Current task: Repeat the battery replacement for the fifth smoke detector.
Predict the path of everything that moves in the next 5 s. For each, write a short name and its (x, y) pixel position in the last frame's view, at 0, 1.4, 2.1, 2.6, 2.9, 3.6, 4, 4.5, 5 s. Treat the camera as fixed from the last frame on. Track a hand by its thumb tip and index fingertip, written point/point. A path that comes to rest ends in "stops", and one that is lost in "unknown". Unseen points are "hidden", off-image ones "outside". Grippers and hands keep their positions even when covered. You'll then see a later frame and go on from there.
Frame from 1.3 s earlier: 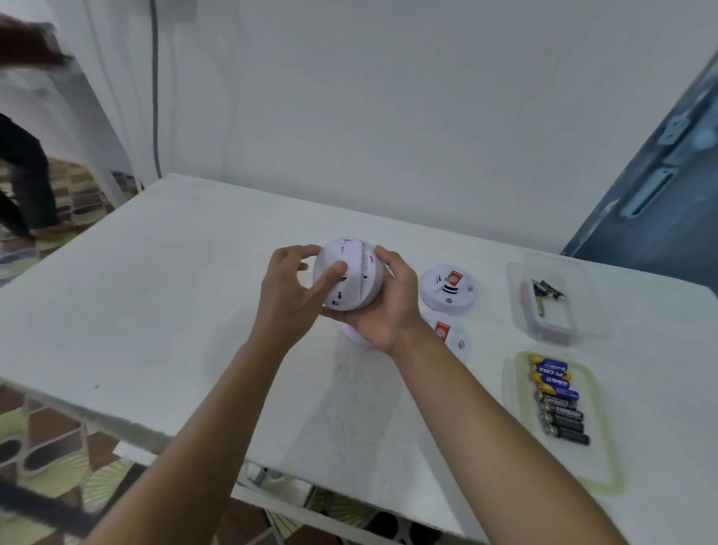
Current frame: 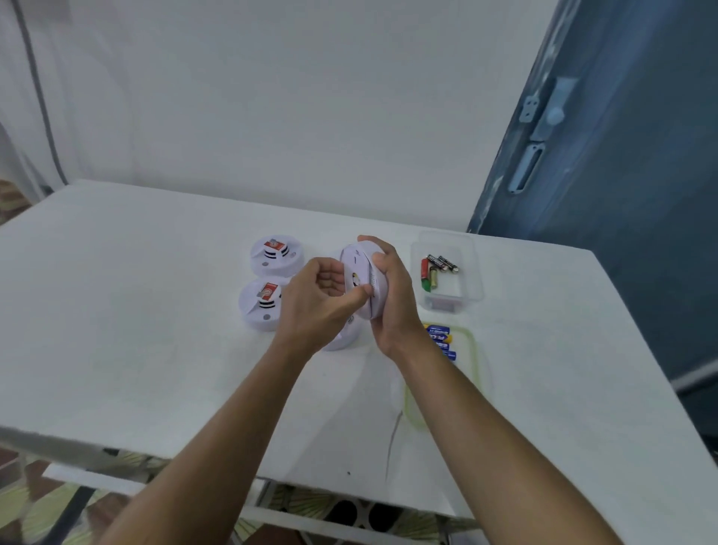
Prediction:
round white smoke detector: (369, 279) (414, 290) (412, 295) (412, 299) (414, 301) (443, 301) (445, 306) (451, 303) (458, 304)
white oval mounting plate: (356, 278) (353, 304) (331, 378) (330, 384) (319, 381) stops
black Eveready AA battery: hidden (406, 309) (401, 315) (400, 320) (402, 323) (429, 317) (430, 322) (434, 325) (442, 322)
black Eveready AA battery: hidden (406, 300) (402, 304) (402, 309) (402, 312) (430, 309) (432, 315) (437, 316) (444, 314)
left hand: (369, 287)/(346, 272) (361, 315)/(353, 301) (342, 399)/(338, 355) (355, 379)/(340, 353) (397, 321)/(387, 303) (438, 322)/(417, 302) (448, 332)/(422, 309) (454, 327)/(434, 315) (452, 326)/(436, 299)
right hand: (367, 258)/(354, 243) (429, 269)/(409, 253) (436, 274)/(407, 265) (435, 279)/(408, 269) (439, 284)/(411, 264) (469, 288)/(441, 265) (470, 294)/(443, 269) (470, 292)/(448, 268) (478, 295)/(456, 269)

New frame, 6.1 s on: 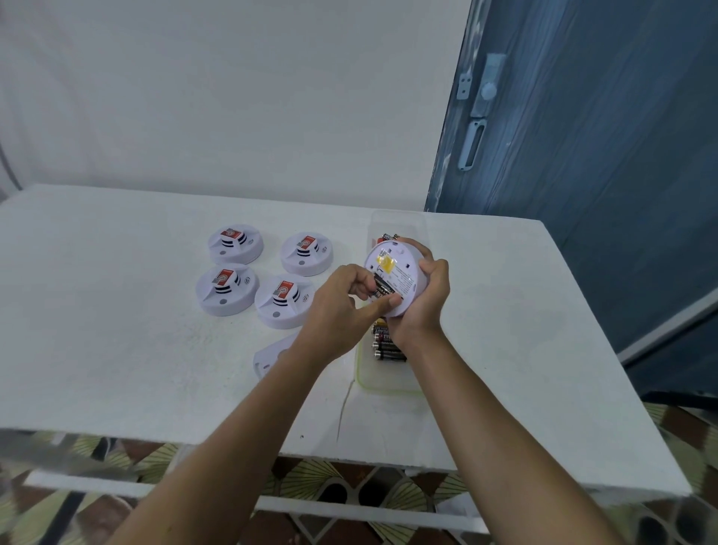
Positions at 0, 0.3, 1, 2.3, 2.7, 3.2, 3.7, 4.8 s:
round white smoke detector: (395, 276) (402, 271) (457, 278) (437, 289) (440, 290) (444, 292) (455, 295) (457, 273)
black Eveready AA battery: (379, 290) (383, 282) (392, 362) stops
black Eveready AA battery: (385, 285) (389, 278) (439, 289) (420, 302) (419, 309) (424, 301) (399, 365) (397, 373)
left hand: (396, 300)/(371, 291) (400, 293)/(378, 259) (395, 369)/(391, 356) (434, 316)/(407, 306) (426, 309)/(414, 313) (425, 314)/(423, 297) (391, 372)/(402, 362) (391, 270)/(394, 267)
right hand: (417, 262)/(393, 242) (422, 260)/(403, 240) (485, 269)/(464, 247) (459, 279)/(439, 255) (459, 282)/(443, 260) (458, 284)/(449, 259) (477, 287)/(465, 262) (487, 262)/(463, 244)

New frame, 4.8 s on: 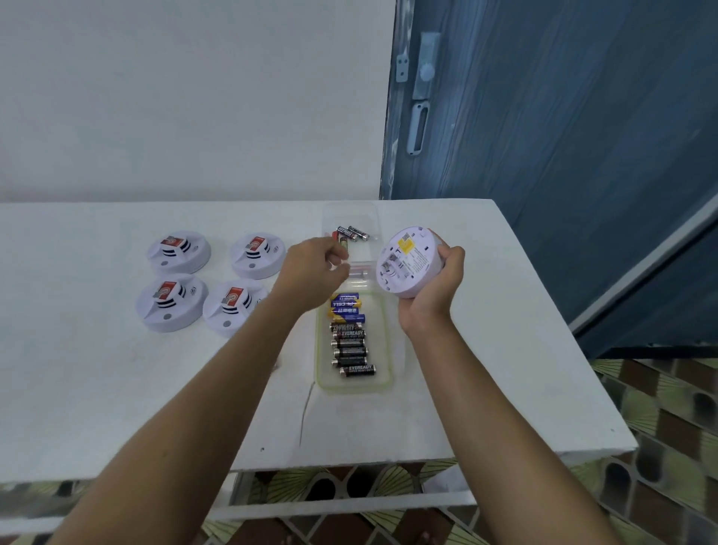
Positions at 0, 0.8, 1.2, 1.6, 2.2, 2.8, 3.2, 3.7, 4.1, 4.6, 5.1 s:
round white smoke detector: (408, 262) (413, 231) (415, 229) (419, 227) (425, 229) (425, 230) (423, 232) (422, 235) (425, 233) (431, 225) (427, 223)
black Eveready AA battery: (358, 233) (364, 230) (366, 229) (382, 206) (414, 233) (414, 236) (412, 239) (413, 243) (413, 240) (420, 230) (417, 226)
black Eveready AA battery: (347, 233) (347, 233) (347, 233) (347, 233) (347, 233) (347, 233) (347, 233) (347, 233) (347, 233) (357, 219) (369, 204)
left hand: (344, 265)/(346, 261) (352, 234)/(365, 224) (370, 224)/(368, 225) (378, 193)/(380, 189) (406, 215)/(402, 218) (413, 229)/(408, 218) (413, 231)/(400, 224) (411, 238)/(406, 235) (399, 235)/(406, 239) (346, 230)/(361, 228) (374, 204)/(373, 201)
right hand: (435, 249)/(412, 231) (435, 215)/(417, 211) (436, 213)/(419, 208) (445, 215)/(430, 210) (451, 216)/(424, 202) (449, 219)/(425, 199) (449, 220)/(425, 201) (448, 223)/(426, 206) (447, 219)/(426, 206) (455, 211)/(434, 201) (454, 212)/(437, 202)

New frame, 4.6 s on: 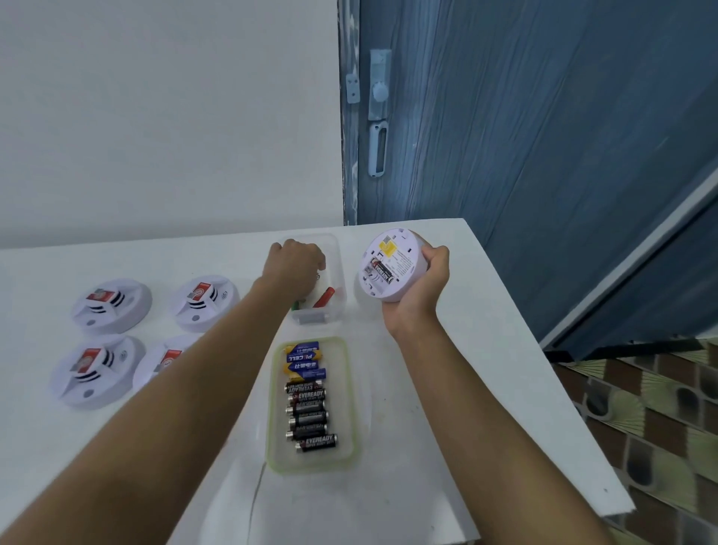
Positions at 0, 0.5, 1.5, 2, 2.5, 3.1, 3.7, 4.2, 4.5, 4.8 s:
round white smoke detector: (393, 264) (388, 262) (357, 278) (325, 306) (272, 336) (221, 362) (203, 359) (202, 353) (203, 349) (203, 347)
white oval mounting plate: (174, 448) (174, 448) (174, 448) (174, 448) (189, 443) (195, 420) (172, 358) (194, 348) (199, 345) (205, 340)
black Eveready AA battery: (381, 270) (377, 266) (346, 288) (313, 316) (259, 347) (209, 377) (198, 384) hidden hidden hidden
black Eveready AA battery: (315, 255) (326, 240) (328, 306) (295, 336) (241, 372) (188, 403) (175, 411) hidden hidden hidden
left hand: (303, 267)/(321, 262) (331, 240)/(330, 236) (348, 317)/(332, 318) (313, 338)/(292, 353) (210, 443)/(203, 419) (185, 465)/(175, 402) (156, 392)/(115, 339) (188, 380)/(145, 330) (194, 374)/(148, 328) (202, 364)/(155, 317)
right hand: (418, 249)/(395, 235) (417, 248)/(396, 240) (390, 269)/(364, 242) (356, 293)/(330, 267) (298, 319)/(277, 293) (253, 337)/(216, 324) (222, 339)/(198, 313) (216, 332)/(196, 308) (223, 325)/(196, 307) (223, 322)/(196, 302)

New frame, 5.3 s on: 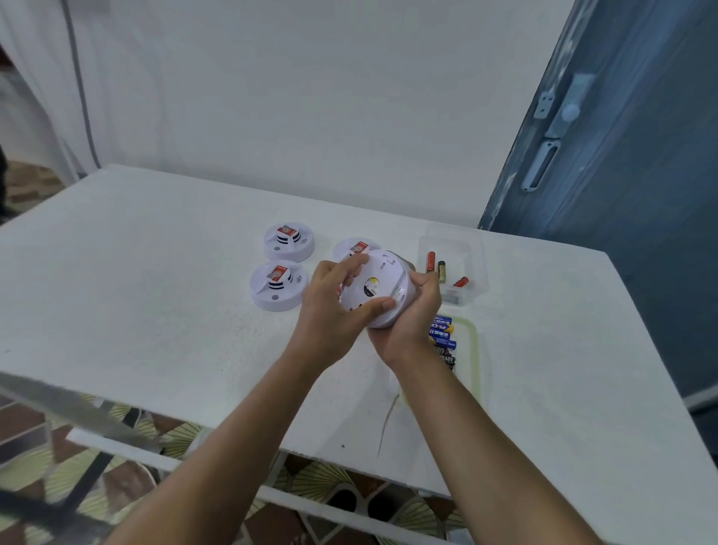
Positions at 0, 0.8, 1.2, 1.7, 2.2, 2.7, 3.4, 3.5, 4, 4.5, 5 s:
round white smoke detector: (378, 289) (374, 288) (379, 288) (384, 284) (364, 276) (344, 288) (368, 284) (366, 284) (365, 290) (373, 283) (336, 279)
left hand: (391, 298)/(364, 252) (383, 301)/(362, 254) (347, 277)/(356, 257) (370, 317)/(372, 290) (351, 298)/(346, 279) (323, 276)/(329, 266) (370, 280)/(361, 267) (377, 275)/(356, 249) (379, 286)/(352, 251) (367, 281)/(374, 269) (319, 260)/(332, 267)
right hand: (407, 271)/(375, 256) (405, 264)/(369, 253) (407, 267)/(373, 253) (408, 263)/(375, 253) (383, 251)/(366, 260) (362, 255)/(348, 269) (397, 246)/(368, 232) (401, 245)/(367, 233) (391, 250)/(361, 238) (384, 251)/(360, 255) (357, 256)/(342, 260)

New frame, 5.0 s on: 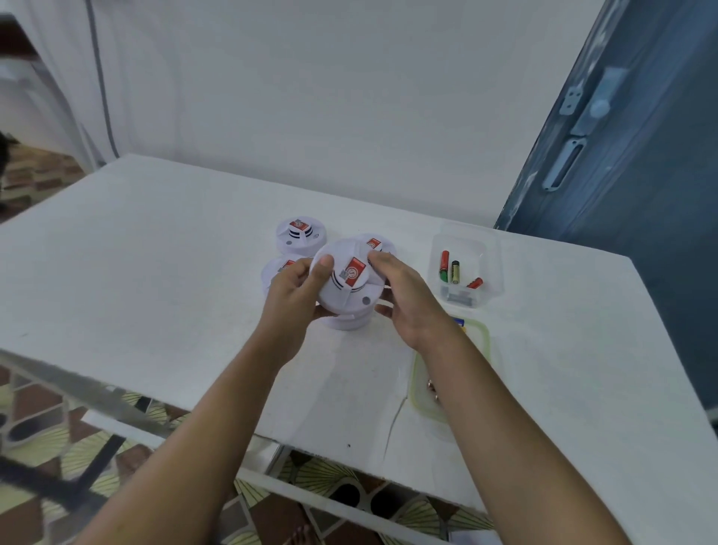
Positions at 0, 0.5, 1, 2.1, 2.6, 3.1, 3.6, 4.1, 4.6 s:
round white smoke detector: (348, 276) (348, 278) (341, 275) (323, 267) (321, 266) (323, 261) (325, 264) (312, 257) (271, 245)
left hand: (331, 257)/(344, 264) (340, 260)/(335, 255) (347, 294)/(331, 248) (329, 285)/(314, 240) (327, 286)/(315, 238) (328, 290)/(317, 234) (330, 290)/(317, 235) (320, 290)/(305, 231) (282, 278)/(248, 226)
right hand: (370, 254)/(354, 257) (369, 268)/(351, 265) (361, 255)/(354, 255) (343, 252)/(339, 251) (341, 251)/(336, 250) (341, 245)/(342, 241) (344, 250)/(342, 245) (331, 244)/(336, 238) (304, 238)/(296, 227)

